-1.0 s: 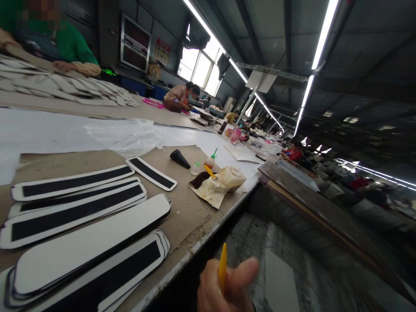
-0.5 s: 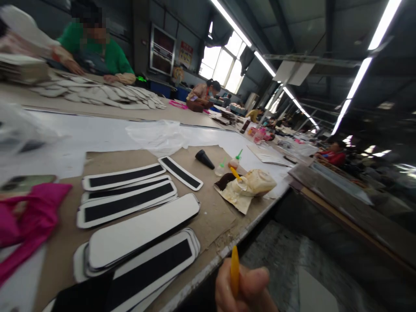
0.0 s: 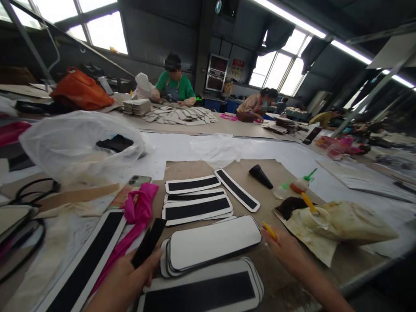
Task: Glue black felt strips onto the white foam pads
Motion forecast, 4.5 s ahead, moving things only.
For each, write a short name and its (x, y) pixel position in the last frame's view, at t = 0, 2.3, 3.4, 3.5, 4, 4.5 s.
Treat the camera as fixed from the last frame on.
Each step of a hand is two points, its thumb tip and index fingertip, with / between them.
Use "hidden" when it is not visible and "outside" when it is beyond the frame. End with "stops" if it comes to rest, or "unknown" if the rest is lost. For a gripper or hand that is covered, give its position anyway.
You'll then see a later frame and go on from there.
yellow-handled glue brush: (271, 232) (287, 233) (235, 234) (245, 232) (251, 235) (207, 257)
bundle of black felt strips: (148, 244) (149, 254) (147, 251) (148, 249) (148, 248) (138, 256)
white foam pad: (214, 241) (214, 241) (197, 244) (197, 244) (198, 244) (192, 245)
left hand: (167, 247)/(151, 276) (168, 249)/(158, 271) (164, 251)/(156, 275) (164, 251)/(155, 276) (165, 251)/(160, 270) (152, 267)/(150, 288)
right hand: (263, 229)/(261, 237) (284, 225)/(283, 225) (225, 230)/(229, 230) (236, 228)/(240, 227) (245, 233)/(241, 229) (201, 237)/(194, 249)

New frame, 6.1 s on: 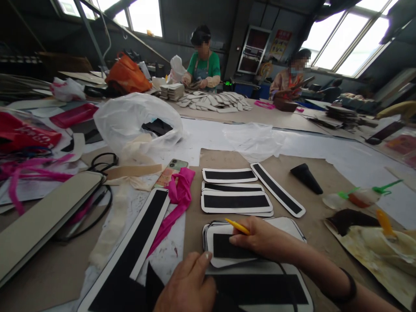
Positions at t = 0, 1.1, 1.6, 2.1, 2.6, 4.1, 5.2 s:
yellow-handled glue brush: (239, 227) (293, 224) (290, 222) (301, 224) (304, 221) (337, 238) (348, 273)
bundle of black felt strips: hidden hidden hidden (215, 286) (196, 243) (185, 240) (171, 282)
white foam pad: hidden (246, 244) (243, 245) (256, 241) (254, 242) (259, 247) (270, 298)
black felt strip: (247, 248) (248, 244) (246, 244) (256, 241) (256, 243) (261, 248) (270, 298)
right hand: (232, 242)/(244, 246) (287, 230)/(291, 233) (288, 230)/(296, 230) (295, 223)/(289, 220) (294, 222)/(291, 218) (311, 223)/(307, 233) unknown

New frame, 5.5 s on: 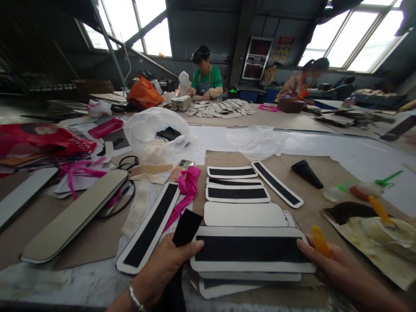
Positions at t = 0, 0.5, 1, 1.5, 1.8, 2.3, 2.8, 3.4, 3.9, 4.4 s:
yellow-handled glue brush: (322, 246) (320, 263) (315, 263) (332, 246) (272, 209) (267, 214) (298, 215) (255, 232) (255, 221) (303, 215)
bundle of black felt strips: (184, 236) (185, 239) (190, 238) (180, 223) (195, 205) (198, 211) stops
white foam pad: (251, 250) (245, 258) (245, 263) (234, 258) stops
black felt strip: (251, 250) (245, 258) (245, 263) (234, 258) stops
left hand: (205, 238)/(205, 238) (208, 239)/(209, 240) (209, 243)/(207, 252) (198, 225)/(189, 242) (212, 209)/(205, 216) (211, 216)/(207, 224) stops
right hand: (292, 241)/(305, 259) (293, 252)/(301, 270) (291, 254)/(301, 276) (310, 237)/(307, 250) (270, 196)/(258, 209) (256, 208)/(259, 214) (286, 209)/(285, 211) (248, 227)/(243, 221) (247, 212)/(244, 218) (292, 209)/(291, 210)

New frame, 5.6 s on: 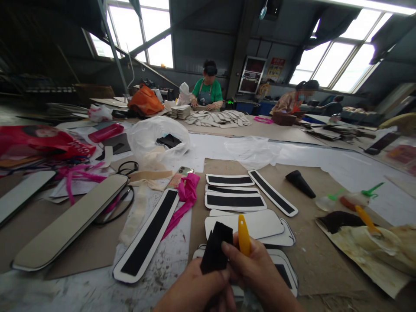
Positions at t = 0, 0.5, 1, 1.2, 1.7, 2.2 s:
yellow-handled glue brush: (245, 247) (262, 242) (294, 220) (251, 217) (219, 220) (217, 222)
bundle of black felt strips: (215, 251) (215, 253) (198, 257) (189, 224) (198, 218) (203, 215)
white foam pad: (250, 225) (250, 225) (250, 225) (250, 225) (233, 215) (240, 217)
black felt strip: hidden (241, 235) (300, 254) (249, 239) (234, 243) (229, 244)
left hand: (235, 265)/(235, 300) (229, 263)/(232, 278) (217, 264)/(210, 277) (207, 226)/(202, 235) (209, 226)/(204, 235) (215, 221)/(207, 232)
right hand: (221, 241)/(229, 252) (240, 233)/(245, 250) (272, 218)/(272, 232) (241, 228)/(256, 233) (221, 227)/(226, 229) (223, 231)/(226, 229)

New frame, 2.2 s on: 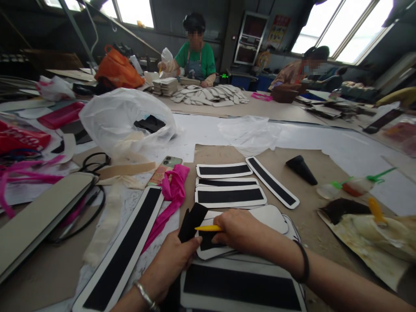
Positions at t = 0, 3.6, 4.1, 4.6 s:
yellow-handled glue brush: (209, 228) outside outside outside
white foam pad: (239, 231) (242, 279) stops
black felt strip: (224, 241) (242, 280) stops
right hand: (217, 240)/(221, 236) (403, 220)/(406, 227) (410, 230)/(401, 228) outside

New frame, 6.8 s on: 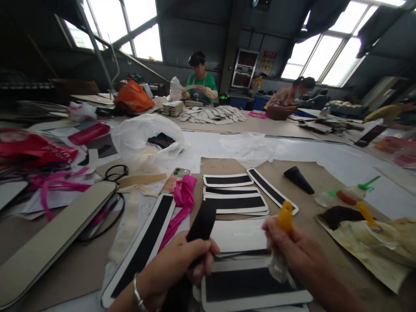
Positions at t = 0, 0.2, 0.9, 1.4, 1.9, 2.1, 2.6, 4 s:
yellow-handled glue brush: (283, 237) (246, 250) (278, 254) (231, 222) (216, 229) (222, 229) (279, 221) (320, 236)
bundle of black felt strips: (200, 227) (213, 246) (220, 287) (186, 228) (195, 227) (198, 227) (199, 229) (185, 240)
white foam pad: (239, 236) (239, 236) (239, 236) (241, 231) (242, 228) (244, 228) (244, 234) (253, 237)
black felt strip: hidden hidden (258, 260) (243, 242) (243, 244) (242, 245) (244, 234) (253, 237)
left hand: (213, 244)/(217, 259) (230, 270)/(233, 293) (243, 300)/outside (208, 225)/(202, 233) (215, 231)/(206, 243) (215, 231)/(205, 245) (216, 232)/(203, 250) (207, 240)/(197, 248)
right hand: (267, 222)/(263, 233) (222, 241)/(228, 251) (258, 220)/(264, 232) (229, 233)/(235, 238) (223, 236)/(223, 234) (232, 241)/(235, 235) (276, 225)/(279, 228) (291, 231)/(305, 246)

